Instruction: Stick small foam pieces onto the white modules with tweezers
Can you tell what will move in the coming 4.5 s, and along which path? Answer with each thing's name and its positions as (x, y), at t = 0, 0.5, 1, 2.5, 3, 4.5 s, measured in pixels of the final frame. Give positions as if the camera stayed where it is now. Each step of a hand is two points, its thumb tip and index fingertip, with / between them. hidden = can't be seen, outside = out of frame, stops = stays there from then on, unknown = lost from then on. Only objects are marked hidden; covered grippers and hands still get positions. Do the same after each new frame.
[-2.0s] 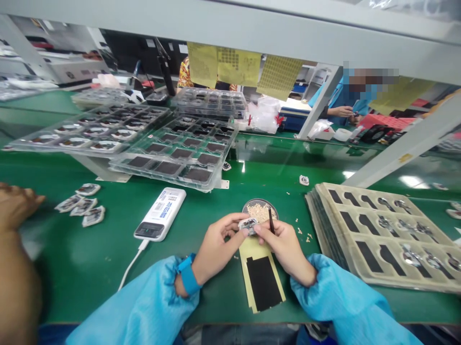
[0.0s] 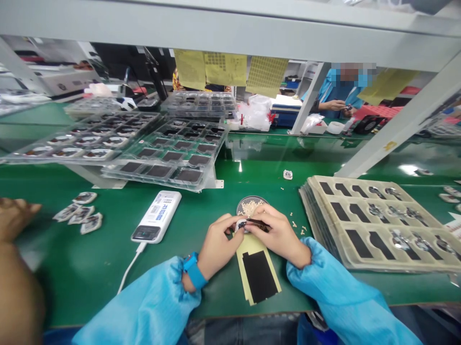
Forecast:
black tweezers: (257, 223) (256, 219) (268, 206) (262, 225) (259, 227) (260, 229)
white module: (241, 224) (243, 221) (252, 179) (240, 168) stops
white module: (287, 174) (287, 174) (287, 174) (232, 218) (235, 246) (233, 247)
left hand: (241, 228)/(249, 218) (242, 224)/(248, 219) (253, 179)/(255, 174) (249, 225)/(241, 220) (242, 242)/(245, 237) (236, 245)/(249, 240)
right hand: (250, 227)/(247, 223) (253, 222)/(251, 220) (267, 207)/(264, 205) (253, 237)/(253, 237) (247, 241)/(249, 237) (248, 239)/(245, 236)

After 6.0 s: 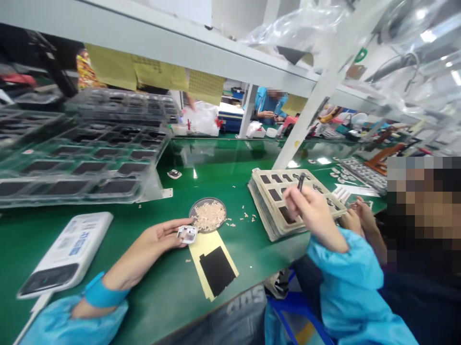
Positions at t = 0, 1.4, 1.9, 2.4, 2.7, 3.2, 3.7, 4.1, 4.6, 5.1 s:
black tweezers: (300, 184) (203, 223) (210, 219) (211, 216) (210, 216) (207, 218) (210, 214) (207, 211) (213, 210) (208, 222)
white module: (187, 234) (188, 236) (194, 229) (196, 230) (196, 230) (197, 230) (198, 227) (196, 222) (197, 230) (194, 229)
left hand: (189, 237)/(194, 220) (188, 226)/(189, 228) (185, 228)/(190, 216) (193, 236)/(195, 216) (191, 233)/(195, 215) (195, 231)/(197, 219) (196, 227)/(200, 222) (194, 223)/(197, 217) (193, 230)/(198, 221) (191, 231)/(198, 222)
right hand: (289, 192)/(282, 198) (190, 236)/(196, 234) (194, 229)/(201, 236) (198, 225)/(203, 232) (197, 224)/(203, 233) (191, 229)/(194, 226) (192, 222)/(198, 224) (189, 221)/(195, 220) (201, 217)/(200, 218) (199, 226)/(197, 225)

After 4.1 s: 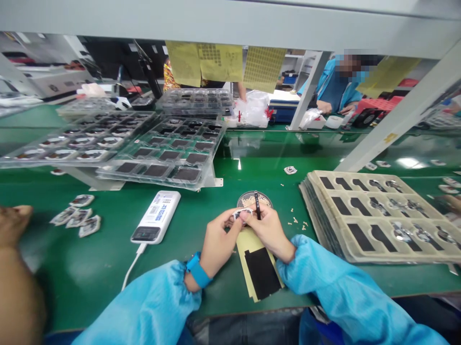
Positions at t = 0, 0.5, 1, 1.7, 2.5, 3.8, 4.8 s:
black tweezers: (258, 207) (264, 208) (258, 219) (268, 202) (265, 211) (262, 223) (261, 225)
white module: (242, 213) (243, 221) (241, 219) (243, 175) (224, 171) stops
white module: (290, 170) (290, 170) (290, 170) (290, 170) (265, 174) (237, 246) (237, 245)
left hand: (245, 217)/(247, 211) (243, 223)/(247, 215) (241, 224)/(247, 216) (241, 176)/(241, 171) (268, 181)/(264, 173) (238, 244)/(245, 237) (238, 244)/(244, 237)
right hand: (241, 214)/(245, 214) (252, 213)/(251, 213) (249, 222)/(247, 219) (264, 206)/(264, 207) (255, 217)/(256, 221) (252, 231)/(249, 230) (250, 235)/(247, 234)

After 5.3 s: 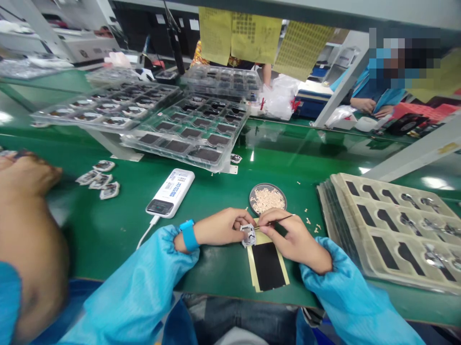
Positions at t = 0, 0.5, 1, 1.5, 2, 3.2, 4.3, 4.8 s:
black tweezers: (275, 220) (275, 222) (274, 221) (274, 214) (273, 214) (418, 204) (273, 211) (274, 205)
white module: (248, 235) (248, 234) (248, 234) (247, 231) (251, 230) (255, 228) (254, 210) (255, 209)
left hand: (247, 237)/(255, 228) (250, 231)/(258, 226) (248, 231)/(257, 226) (247, 229)/(257, 223) (251, 226)/(262, 216) (259, 219)/(264, 220) (249, 198)/(256, 200) (255, 219)/(258, 200)
right hand: (263, 230)/(259, 226) (264, 234)/(262, 230) (264, 232)/(262, 228) (262, 223)/(262, 222) (275, 215)/(273, 213) (392, 207)/(400, 207) (258, 216)/(259, 221) (261, 212)/(265, 222)

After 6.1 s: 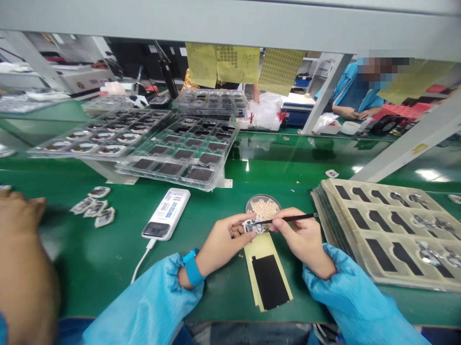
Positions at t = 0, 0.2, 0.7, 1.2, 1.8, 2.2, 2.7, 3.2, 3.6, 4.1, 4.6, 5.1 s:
black tweezers: (287, 218) (284, 219) (284, 218) (281, 214) (271, 220) (279, 210) (270, 219) (269, 218) (266, 215) (269, 224) (270, 218) (275, 209)
white module: (254, 226) (253, 227) (253, 228) (254, 231) (257, 233) (254, 226) (254, 223) (256, 222) (254, 221) (252, 225) (256, 221) (242, 171)
left hand: (257, 235)/(256, 216) (257, 235)/(255, 217) (258, 236)/(255, 217) (258, 238)/(256, 220) (260, 245)/(260, 221) (257, 236)/(255, 216) (256, 231)/(259, 217) (257, 228)/(260, 218) (257, 226)/(258, 217) (252, 228)/(258, 220) (251, 221)/(256, 211) (269, 208)/(274, 192)
right hand: (274, 220)/(272, 222) (271, 221)/(272, 221) (272, 220)/(272, 220) (273, 211)/(273, 215) (277, 205)/(272, 216) (269, 215)/(270, 216) (256, 227)/(255, 219) (253, 224)/(258, 228) (252, 224)/(255, 226) (259, 228)/(258, 226) (266, 219)/(262, 218) (270, 215)/(270, 218)

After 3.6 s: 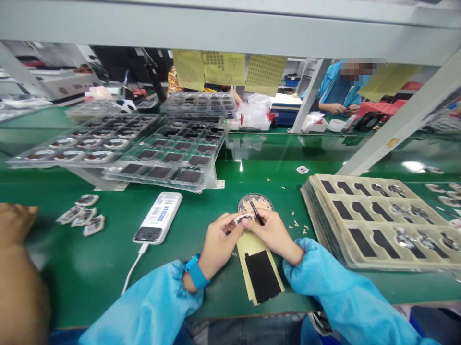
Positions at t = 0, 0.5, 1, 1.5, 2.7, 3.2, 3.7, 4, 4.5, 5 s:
black tweezers: (256, 213) (259, 221) (260, 215) (265, 206) (272, 202) (265, 228) (264, 231) (272, 223) (275, 228) (273, 230)
white module: (243, 218) (242, 222) (245, 219) (230, 172) stops
white module: hidden hidden hidden hidden hidden (236, 218) (242, 241) (241, 239) (242, 235) (243, 236)
left hand: (247, 223)/(249, 215) (243, 226)/(249, 218) (242, 219)/(247, 210) (258, 205)/(262, 190) (183, 106)/(172, 111) (248, 228)/(245, 226) (250, 233)/(246, 234) (248, 229)/(246, 229) stops
right hand: (242, 222)/(246, 224) (249, 225)/(249, 224) (256, 216)/(253, 216) (260, 212)/(261, 216) (264, 202)/(258, 205) (256, 238)/(259, 231) (253, 242)/(255, 237) (262, 232)/(265, 229) (263, 231)/(261, 230) (261, 234)/(257, 232)

